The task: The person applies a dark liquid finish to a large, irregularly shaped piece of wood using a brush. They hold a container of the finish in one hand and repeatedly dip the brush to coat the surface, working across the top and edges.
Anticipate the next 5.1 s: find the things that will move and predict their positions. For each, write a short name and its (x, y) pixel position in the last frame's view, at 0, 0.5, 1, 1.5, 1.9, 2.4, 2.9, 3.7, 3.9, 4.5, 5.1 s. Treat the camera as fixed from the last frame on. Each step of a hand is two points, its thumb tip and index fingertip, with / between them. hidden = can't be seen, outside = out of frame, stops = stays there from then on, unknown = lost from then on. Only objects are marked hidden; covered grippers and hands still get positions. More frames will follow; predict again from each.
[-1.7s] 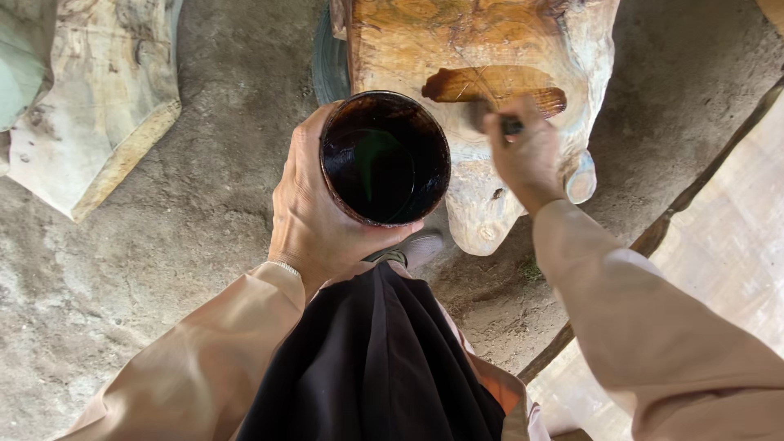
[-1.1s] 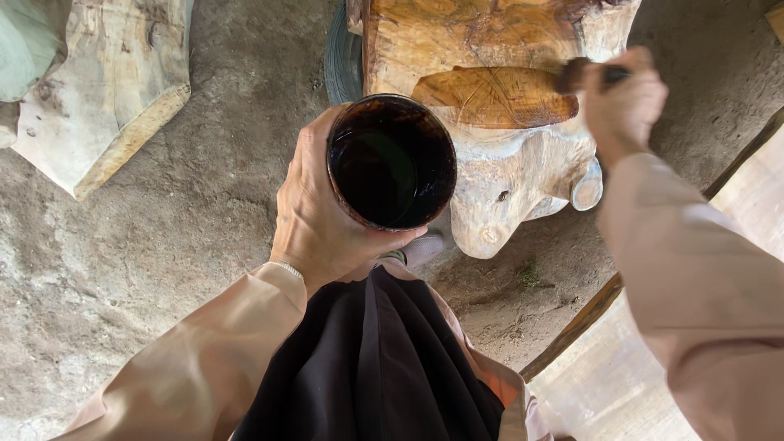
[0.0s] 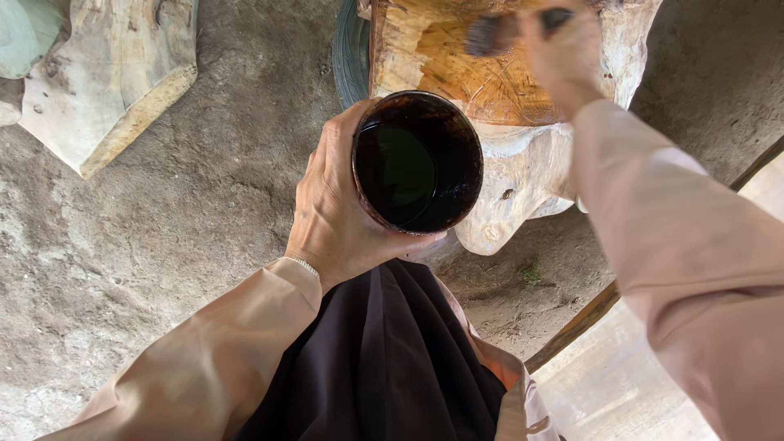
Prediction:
red can of wood finish: (416, 162) (421, 170) (426, 160) (439, 151) (477, 143) (550, 114) (592, 52) outside outside outside outside
black-handled paintbrush: (514, 29) (457, 25) outside outside (520, 10) (549, 22) (610, 13) outside outside outside (698, 8)
left hand: (436, 230)/(374, 101) (441, 236)/(380, 106) (452, 225)/(379, 100) (466, 219)/(391, 94) (502, 208)/(435, 83) (562, 181)/(508, 47) (606, 141)/outside outside outside unknown
right hand: (531, 11)/(543, 8) (467, 19)/(477, 25) outside outside (538, 2)/(548, 2) (568, 14)/(581, 16) (605, 7)/(621, 10) outside outside outside (710, 4)/(732, 9)

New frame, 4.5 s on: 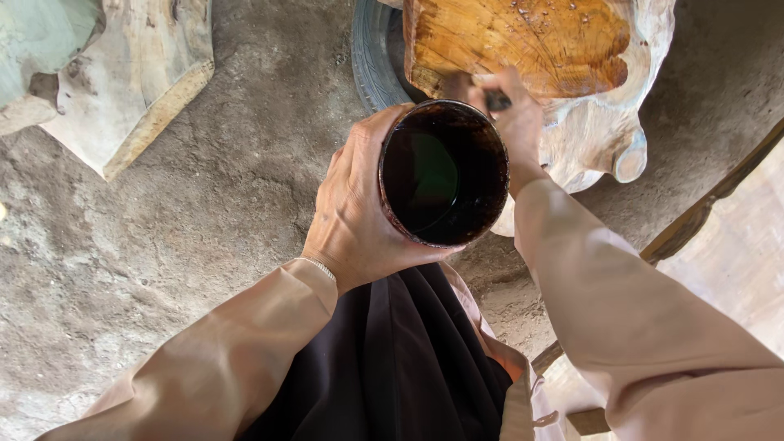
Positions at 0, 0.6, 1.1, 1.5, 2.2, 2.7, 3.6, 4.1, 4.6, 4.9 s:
red can of wood finish: (442, 173) (410, 197) (410, 193) (413, 195) (412, 187) stops
black-handled paintbrush: (474, 94) (464, 115) (552, 96) (494, 91) (537, 44) (529, 46) (490, 152) (526, 152) (528, 138) (521, 133)
left hand: (457, 238)/(404, 112) (425, 249)/(381, 144) (425, 249)/(382, 137) (428, 247)/(385, 141) (430, 244)/(378, 129) stops
right hand: (481, 92)/(490, 95) (470, 113)/(481, 117) (553, 89)/(562, 93) (503, 88)/(508, 91) (554, 34)/(562, 39) (541, 43)/(551, 48) (503, 153)/(500, 158) (525, 147)/(528, 155) (542, 131)/(544, 134) (540, 132)/(542, 136)

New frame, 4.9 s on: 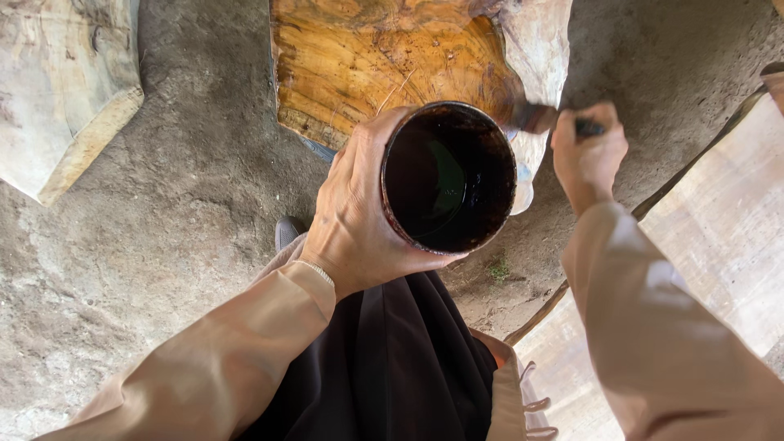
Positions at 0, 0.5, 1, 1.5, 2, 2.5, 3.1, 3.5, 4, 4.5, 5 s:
red can of wood finish: (448, 178) (448, 173) (448, 152) (431, 146) (437, 152) (444, 152) (432, 155) (391, 146) (343, 127) (321, 115) (314, 119)
black-handled paintbrush: (551, 121) (477, 63) outside (621, 34) (613, 9) (585, 55) (611, 9) outside (397, 6) outside (394, 7)
left hand: (465, 243)/(408, 109) (466, 238)/(406, 108) (464, 236)/(392, 81) (449, 224)/(381, 65) (457, 235)/(392, 70) (458, 236)/(399, 73) (446, 234)/(386, 74) (411, 226)/(340, 65) (375, 204)/(276, 46) (360, 196)/(245, 41) (355, 204)/(237, 48)
right hand: (573, 119)/(575, 123) (489, 58)/(500, 62) outside (636, 10)/(646, 14) (621, 7)/(626, 6) (598, 38)/(620, 35) outside outside (392, 0)/(404, 2) outside (397, 5)/(402, 3)

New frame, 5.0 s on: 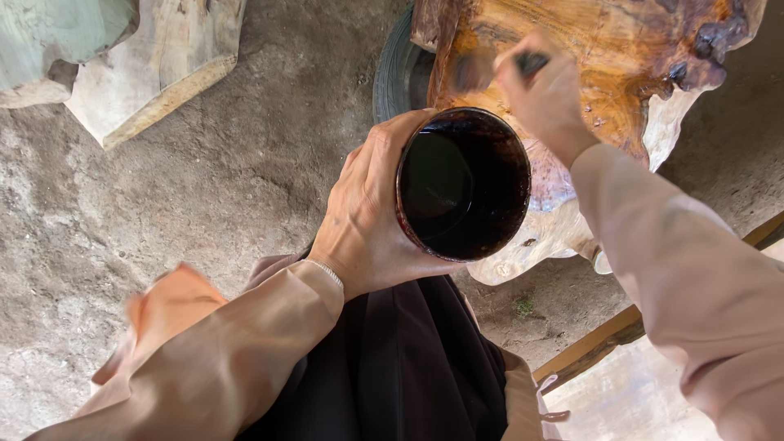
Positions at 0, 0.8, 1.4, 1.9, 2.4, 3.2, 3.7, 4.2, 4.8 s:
red can of wood finish: (463, 184) (470, 201) (481, 218) (518, 203) (621, 197) (636, 186) (636, 188) (639, 181) (626, 173)
black-handled paintbrush: (497, 67) (562, 78) (638, 160) (586, 89) (719, 113) (675, 117) (618, 84) (622, 57) (628, 89)
left hand: (468, 255)/(425, 117) (471, 268)/(441, 128) (468, 282)/(470, 144) (506, 269)/(514, 133) (593, 261)/(620, 121) (613, 247)/(648, 117) (614, 247)/(647, 119) (620, 247)/(641, 115) (607, 240)/(623, 103)
right hand: (501, 66)/(506, 67) (561, 71)/(571, 73) (643, 149)/(654, 154) (601, 83)/(607, 84) (727, 104)/(733, 110) (697, 118)/(699, 128) (627, 82)/(634, 89) (627, 60)/(637, 59) (640, 87)/(648, 89)

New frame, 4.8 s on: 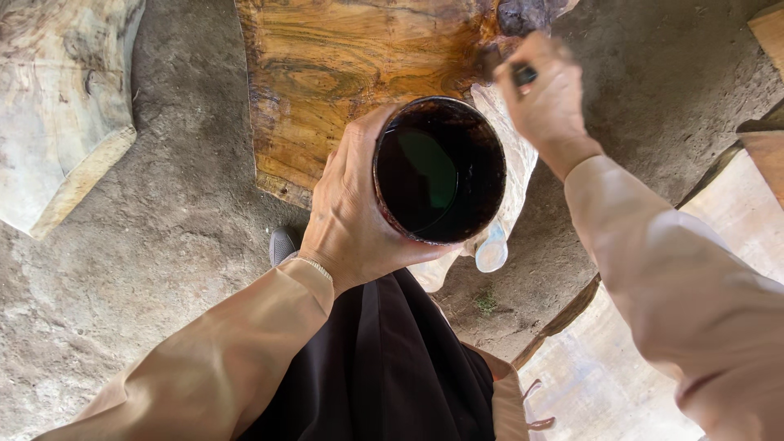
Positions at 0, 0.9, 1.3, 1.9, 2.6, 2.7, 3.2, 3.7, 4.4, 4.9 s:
red can of wood finish: (439, 170) (429, 215) (411, 220) (331, 282) (351, 348) (355, 347) (352, 369) (351, 316) (351, 285) (350, 288)
black-handled paintbrush: (503, 66) (502, 132) (500, 169) (498, 218) (471, 224) (477, 258) (474, 208) (457, 260) (458, 333) (497, 273)
left hand: (455, 238)/(397, 104) (438, 276)/(401, 150) (411, 285)/(379, 155) (328, 339)/(315, 223) (351, 390)/(345, 294) (356, 389)/(348, 296) (352, 408)/(342, 327) (345, 351)/(347, 279) (352, 314)/(348, 262) (355, 312)/(347, 272)
right hand: (514, 62)/(522, 62) (518, 123)/(525, 131) (444, 211)/(453, 200) (515, 224)/(513, 234) (488, 232)/(488, 236) (487, 258)/(488, 261) (482, 221)/(488, 226) (461, 281)/(462, 287) (467, 329)/(465, 331) (517, 304)/(514, 305)

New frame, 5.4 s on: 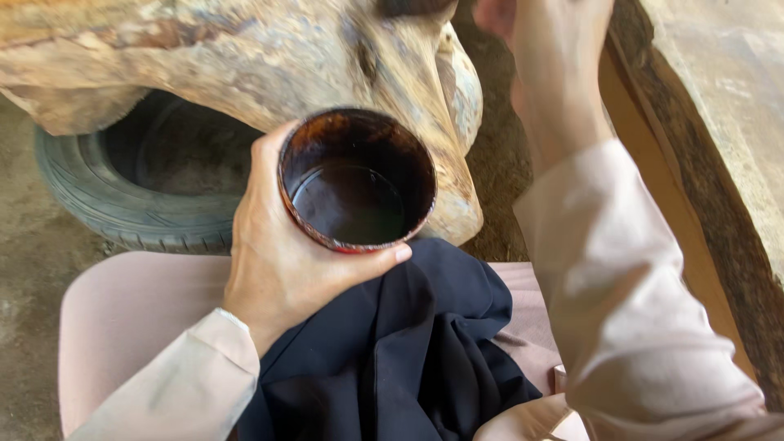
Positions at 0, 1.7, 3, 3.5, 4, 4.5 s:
red can of wood finish: (356, 180) (317, 161) (318, 61) (291, 122) (318, 142) (334, 143)
black-handled paintbrush: (429, 6) hidden outside outside (515, 63) hidden
left hand: (400, 247)/(304, 121) (367, 227)/(257, 102) (381, 104)/outside (355, 171)/(229, 60) (372, 196)/(266, 89) (385, 207)/(277, 88)

